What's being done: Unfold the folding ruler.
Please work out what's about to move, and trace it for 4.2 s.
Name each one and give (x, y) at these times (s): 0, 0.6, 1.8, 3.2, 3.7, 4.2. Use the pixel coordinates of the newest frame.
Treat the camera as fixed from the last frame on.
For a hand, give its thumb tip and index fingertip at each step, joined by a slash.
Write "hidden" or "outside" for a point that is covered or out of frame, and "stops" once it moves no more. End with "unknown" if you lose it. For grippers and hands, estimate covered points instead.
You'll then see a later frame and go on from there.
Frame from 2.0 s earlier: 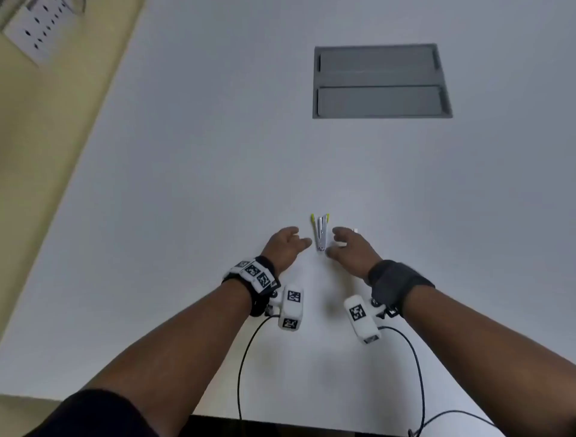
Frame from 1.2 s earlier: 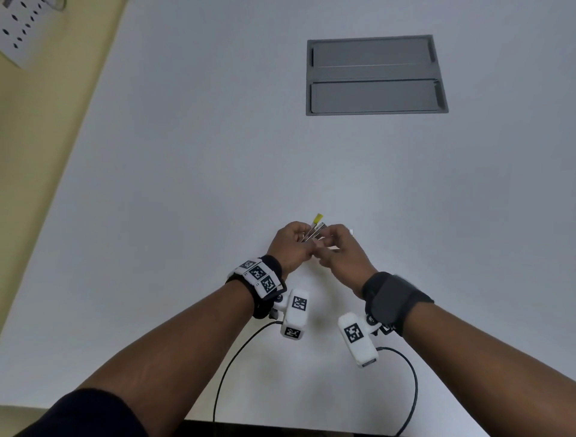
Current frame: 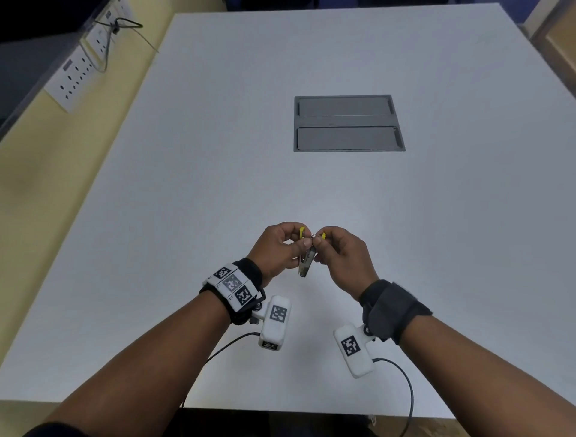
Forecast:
metal folding ruler with yellow tips (stapler-like): (308, 253) (298, 256) (299, 267) (298, 277) (297, 272) (293, 270)
left hand: (309, 241)/(311, 239) (295, 233)/(297, 230) (285, 228)/(291, 218) (290, 232)/(301, 229) (281, 233)/(290, 229) (281, 230)/(288, 225)
right hand: (317, 239)/(316, 244) (323, 241)/(319, 244) (292, 263)/(289, 228) (291, 274)/(301, 252) (298, 260)/(302, 254) (310, 251)/(303, 245)

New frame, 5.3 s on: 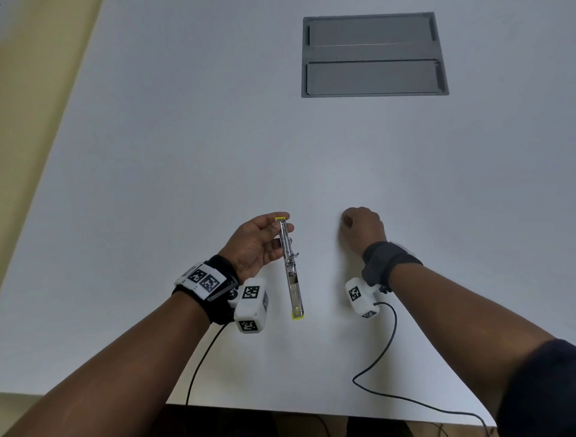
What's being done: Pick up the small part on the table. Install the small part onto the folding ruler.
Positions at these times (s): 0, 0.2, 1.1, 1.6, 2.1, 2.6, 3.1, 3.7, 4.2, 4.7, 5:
metal folding ruler with yellow tips (stapler-like): (290, 267) (292, 264) (318, 287) (325, 290) (329, 295) (329, 297) (330, 300) (334, 306) (329, 287) (340, 295) (334, 275)
left hand: (280, 224)/(288, 217) (282, 220)/(290, 213) (312, 231)/(322, 222) (318, 234)/(329, 226) (322, 238)/(332, 229) (320, 239)/(333, 230) (323, 243)/(333, 233) (325, 249)/(334, 241) (315, 237)/(322, 228) (323, 235)/(332, 226) (307, 228)/(315, 221)
right hand: (351, 226)/(348, 230) (345, 234)/(345, 236) (323, 250)/(315, 246) (330, 254)/(322, 253) (331, 260)/(327, 237) (330, 263)/(328, 239) (332, 263)/(326, 242) (330, 256)/(328, 247) (340, 255)/(330, 244) (329, 247)/(335, 238) (340, 250)/(336, 242)

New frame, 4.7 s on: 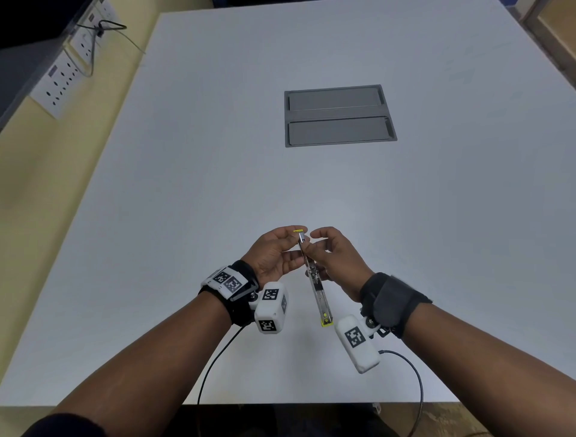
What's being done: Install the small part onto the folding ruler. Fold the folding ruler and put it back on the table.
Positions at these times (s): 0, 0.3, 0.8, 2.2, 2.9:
metal folding ruler with yellow tips (stapler-like): (314, 278) (310, 266) (302, 237) (307, 241) (299, 216)
left hand: (300, 235)/(306, 230) (289, 233)/(295, 228) (289, 232)/(294, 228) (292, 251)/(294, 234) (289, 225)/(290, 211)
right hand: (303, 241)/(309, 238) (312, 245)/(310, 242) (303, 236)/(304, 225) (311, 249)/(309, 242) (311, 222)/(301, 221)

